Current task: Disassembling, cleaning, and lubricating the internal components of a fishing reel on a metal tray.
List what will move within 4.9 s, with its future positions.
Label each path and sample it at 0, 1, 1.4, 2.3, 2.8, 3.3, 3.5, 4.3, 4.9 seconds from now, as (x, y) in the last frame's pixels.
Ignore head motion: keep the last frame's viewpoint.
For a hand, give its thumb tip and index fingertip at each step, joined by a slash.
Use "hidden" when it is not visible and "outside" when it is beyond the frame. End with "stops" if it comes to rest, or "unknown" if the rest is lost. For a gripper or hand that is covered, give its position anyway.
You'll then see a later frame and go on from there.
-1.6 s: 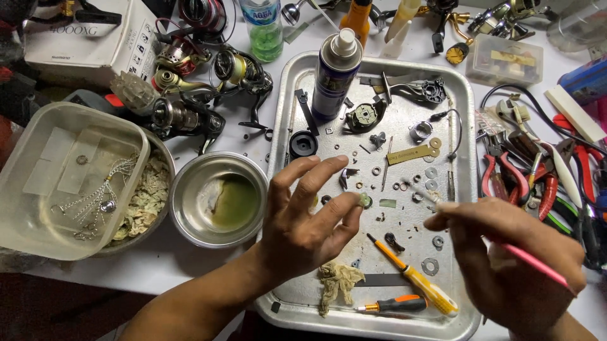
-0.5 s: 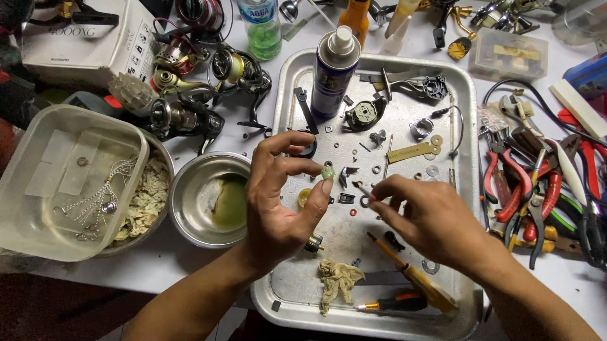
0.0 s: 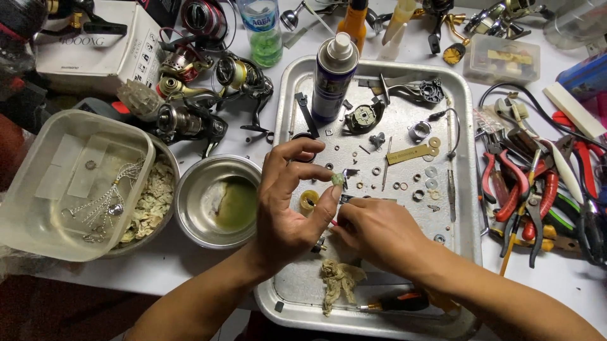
small green reel part: (338, 179) (371, 208) (373, 210) (377, 216) (385, 224) (383, 230) (384, 230) (388, 232) (388, 233)
thin pink-handled brush: (334, 224) (356, 231) stops
left hand: (334, 190)/(328, 177) (363, 215)/(364, 206) (365, 216)/(365, 207) (372, 223)/(369, 211) (379, 232)/(376, 219) (380, 232)/(374, 225) (379, 233)/(374, 226) (382, 233)/(379, 228) (383, 234)/(380, 227)
right hand: (335, 228)/(349, 227) (414, 210)/(414, 195) (421, 209)/(410, 201) (415, 210)/(413, 204) (398, 232)/(398, 225) (395, 236)/(397, 229) (397, 237)/(396, 228) (401, 233)/(401, 231) (402, 234)/(400, 229)

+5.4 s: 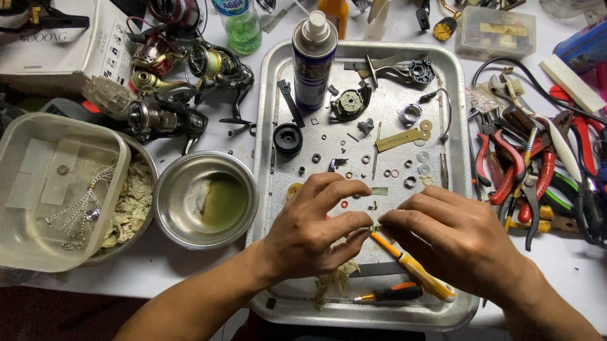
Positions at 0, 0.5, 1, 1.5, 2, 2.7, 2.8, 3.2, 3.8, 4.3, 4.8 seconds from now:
right hand: (385, 228)/(386, 221) (388, 231)/(387, 222) (379, 231)/(381, 222) (378, 230)/(384, 223) (412, 211)/(417, 200) (401, 217)/(408, 212) (400, 216)/(405, 211) (399, 215)/(405, 211) (399, 216)/(405, 212) (402, 211)/(403, 206) (389, 233)/(390, 228)

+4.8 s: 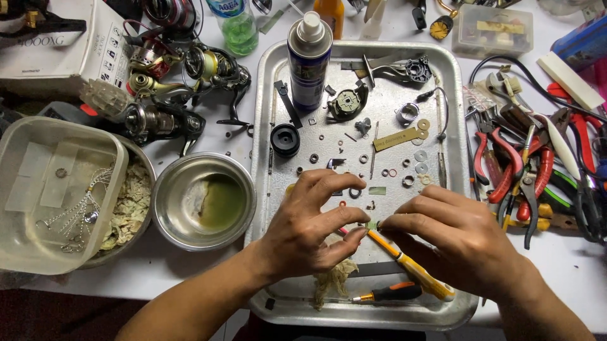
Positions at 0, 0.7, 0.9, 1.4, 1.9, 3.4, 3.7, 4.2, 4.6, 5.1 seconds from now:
small green reel part: (372, 225) (371, 226) (372, 226) (372, 226) (372, 226) (372, 230) (363, 216) (362, 214) (344, 202) (346, 206)
black and orange screwdriver: (387, 293) (387, 293) (387, 293) (387, 293) (387, 293) (387, 293) (387, 293) (381, 297) (384, 253) (376, 241)
left hand: (366, 232)/(362, 218) (366, 229)/(362, 219) (366, 230)/(364, 219) (367, 231)/(362, 219) (367, 230)/(364, 218) (364, 234)/(366, 223) (356, 224)/(356, 211) (355, 222)/(354, 209) (340, 210)/(335, 196) (341, 211)/(336, 202)
right hand: (386, 233)/(386, 228) (385, 231)/(381, 226) (385, 233)/(385, 226) (382, 230)/(386, 225) (390, 239)/(380, 228) (394, 241)/(386, 225) (388, 283)/(396, 265) (391, 304)/(401, 295) (397, 265)/(377, 242) (381, 246)/(369, 228)

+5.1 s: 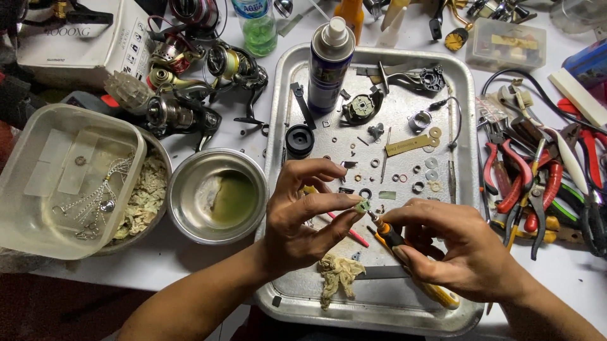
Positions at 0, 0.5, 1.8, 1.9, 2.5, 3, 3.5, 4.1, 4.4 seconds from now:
small green reel part: (363, 206) (365, 207) (377, 212) (378, 216) (379, 222) stops
black and orange screwdriver: (394, 241) (393, 240) (381, 290) (384, 292) (394, 298) stops
left hand: (357, 210)/(355, 201) (359, 211)/(357, 202) (370, 219)/(369, 206) (371, 221)/(369, 210) (375, 229)/(372, 213) (376, 226)/(371, 214) (375, 228)/(372, 215) (378, 230)/(377, 217) (378, 230)/(377, 217)
right hand: (395, 247)/(382, 229) (393, 246)/(381, 229) (395, 306)/(394, 291) (385, 310)/(394, 289) (392, 235)/(395, 222) (391, 233)/(394, 222) (394, 235)/(396, 222) (394, 234)/(399, 211) (392, 233)/(407, 222)

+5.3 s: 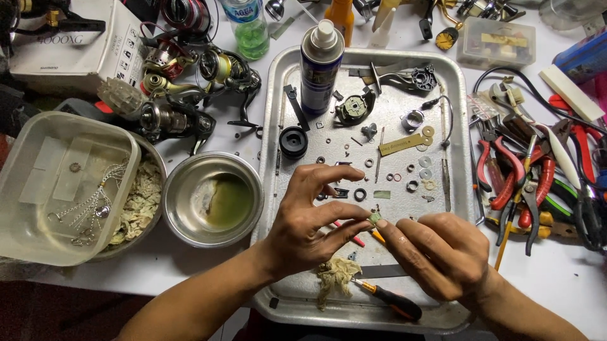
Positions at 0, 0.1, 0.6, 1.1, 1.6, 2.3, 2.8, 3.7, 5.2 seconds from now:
small green reel part: (375, 218) (375, 218) (373, 219) (373, 219) (373, 219) (372, 218) (365, 208) stops
left hand: (371, 223)/(365, 215) (370, 224)/(365, 215) (370, 223)/(364, 218) (369, 224)/(364, 218) (369, 224)/(363, 218) (369, 222)/(362, 217) (357, 217)/(357, 206) (353, 211)/(353, 209) (361, 214)/(356, 216)
right hand: (388, 238)/(386, 223) (387, 238)/(385, 223) (387, 238)/(386, 223) (390, 237)/(389, 223) (390, 234)/(391, 219) (391, 225)/(392, 216) (365, 221)/(376, 221) (384, 218)/(386, 217) (386, 221)/(391, 214)

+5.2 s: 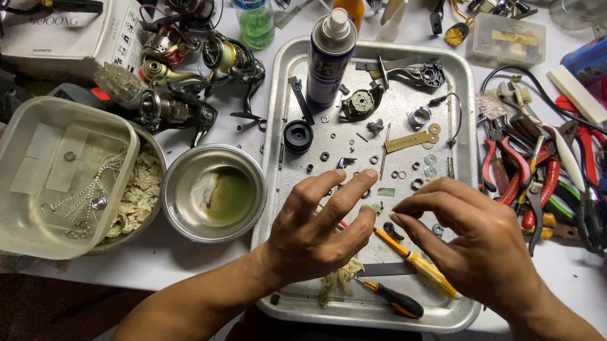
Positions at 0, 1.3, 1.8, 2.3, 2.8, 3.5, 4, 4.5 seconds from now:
small green reel part: (377, 209) (377, 207) (376, 209) (378, 208) (375, 208) (380, 213) (384, 233) (382, 232)
left hand: (370, 212)/(364, 215) (362, 208)/(364, 206) (365, 208)/(364, 206) (365, 208)/(363, 208) (366, 211)/(360, 214) (371, 218)/(368, 210) (375, 231)/(378, 227) (373, 234)/(373, 224)
right hand: (394, 220)/(400, 213) (383, 224)/(387, 217) (374, 227)/(385, 223) (393, 225)/(395, 216) (384, 217)/(390, 210) (404, 214)/(411, 209) (410, 221)/(416, 213) (410, 228)/(415, 223)

